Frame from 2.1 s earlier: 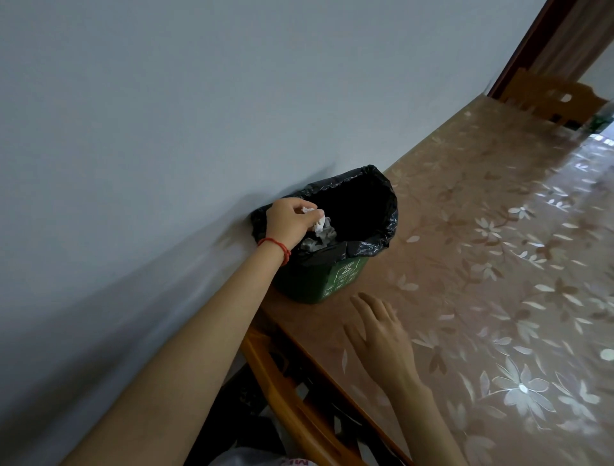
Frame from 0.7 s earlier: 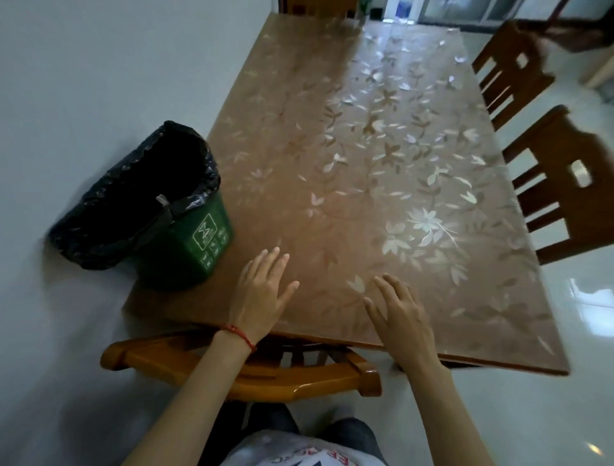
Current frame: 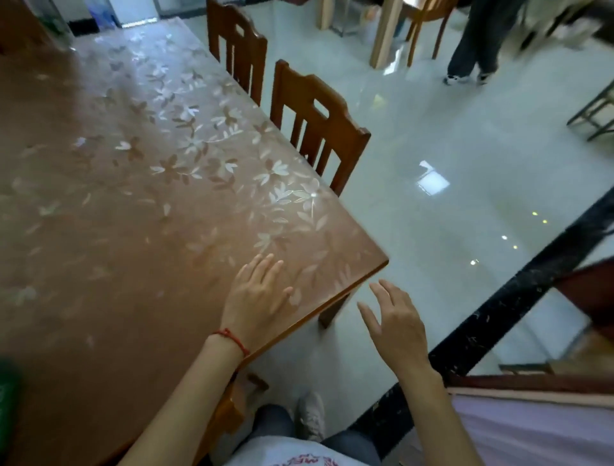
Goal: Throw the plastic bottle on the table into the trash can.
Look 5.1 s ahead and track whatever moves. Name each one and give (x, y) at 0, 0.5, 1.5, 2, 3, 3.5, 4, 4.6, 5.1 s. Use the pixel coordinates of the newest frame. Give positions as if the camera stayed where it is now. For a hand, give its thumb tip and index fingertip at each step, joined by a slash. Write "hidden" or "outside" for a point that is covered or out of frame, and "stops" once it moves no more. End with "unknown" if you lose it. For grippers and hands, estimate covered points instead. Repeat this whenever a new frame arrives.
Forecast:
left hand: (291, 277)/(276, 273) (368, 295)/(356, 276) (515, 203)/(483, 205) (528, 136)/(497, 148) (463, 81)/(439, 102) (402, 46)/(382, 64) (372, 20)/(355, 30) outside/(321, 7) outside
right hand: (360, 304)/(372, 290) (435, 345)/(453, 333) (559, 253)/(570, 247) (569, 181)/(580, 178) (499, 81)/(490, 85) (432, 51)/(429, 47) (399, 17)/(397, 14) outside outside

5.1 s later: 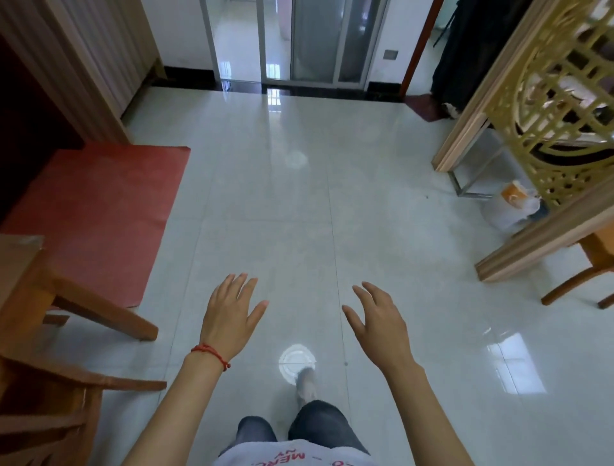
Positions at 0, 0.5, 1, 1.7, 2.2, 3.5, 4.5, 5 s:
left hand: (266, 299)/(251, 282) (264, 191)/(249, 187) (227, 135)/(215, 147) (126, 116)/(115, 130) (53, 88)/(46, 120) outside outside outside
right hand: (347, 306)/(356, 288) (323, 194)/(329, 184) (273, 138)/(277, 132) (158, 90)/(163, 97) (96, 84)/(88, 82) outside outside outside

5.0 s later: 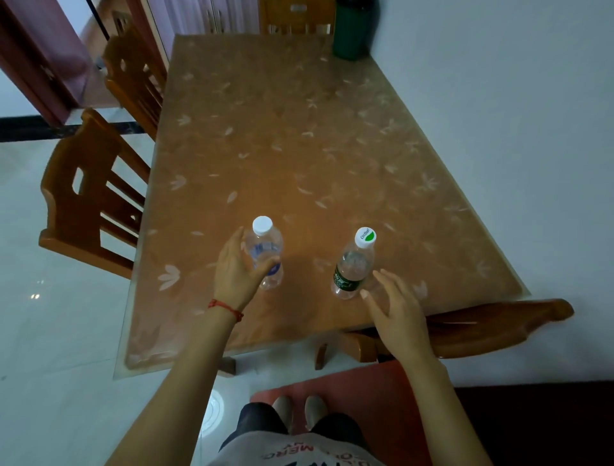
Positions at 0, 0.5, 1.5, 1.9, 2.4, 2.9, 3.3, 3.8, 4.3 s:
clear plastic bottle with blue label: (266, 254) (259, 261) (164, 397) outside outside outside outside outside outside
clear plastic bottle with green label: (353, 266) (354, 266) (259, 316) (155, 398) outside outside outside outside outside
left hand: (278, 255)/(244, 227) (272, 258)/(243, 238) (144, 384)/(121, 377) outside outside outside outside outside outside
right hand: (363, 291)/(373, 269) (346, 270)/(373, 235) (251, 302)/(250, 287) (112, 410)/(112, 387) outside outside outside outside outside

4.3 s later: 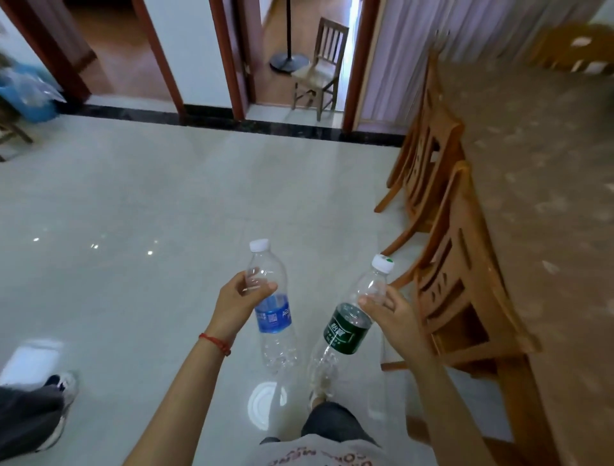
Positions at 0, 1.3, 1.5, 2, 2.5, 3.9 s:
clear plastic bottle with blue label: (272, 307) (298, 73) (310, 53) (330, 18) outside outside
clear plastic bottle with green label: (352, 318) (345, 79) (353, 59) (367, 29) (374, 6) outside
left hand: (274, 283)/(265, 269) (299, 57)/(293, 58) (310, 38)/(306, 39) (331, 5)/(329, 7) outside outside
right hand: (358, 298)/(365, 286) (347, 62)/(354, 68) (356, 44)/(362, 51) (370, 18)/(375, 23) (379, 2)/outside outside/(462, 1)

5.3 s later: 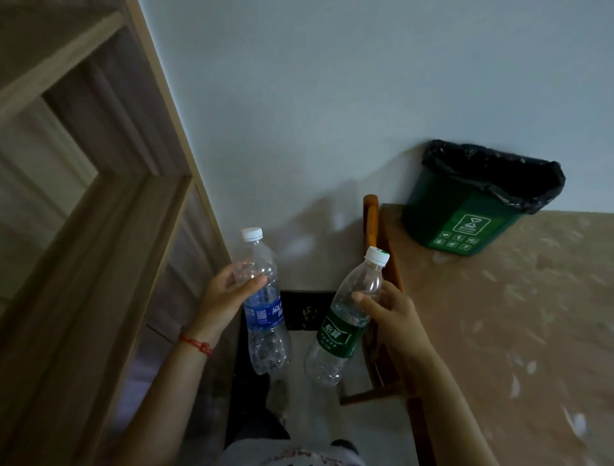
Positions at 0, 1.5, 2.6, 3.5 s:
clear plastic bottle with blue label: (262, 304) (407, 175) (422, 164) (466, 119)
clear plastic bottle with green label: (345, 319) (482, 188) (508, 135) (516, 144)
left hand: (269, 281)/(261, 262) (419, 148)/(416, 151) (437, 140)/(429, 143) (471, 93)/(456, 101)
right hand: (354, 295)/(354, 284) (505, 190)/(503, 185) (511, 138)/(526, 147) (451, 235)/(474, 229)

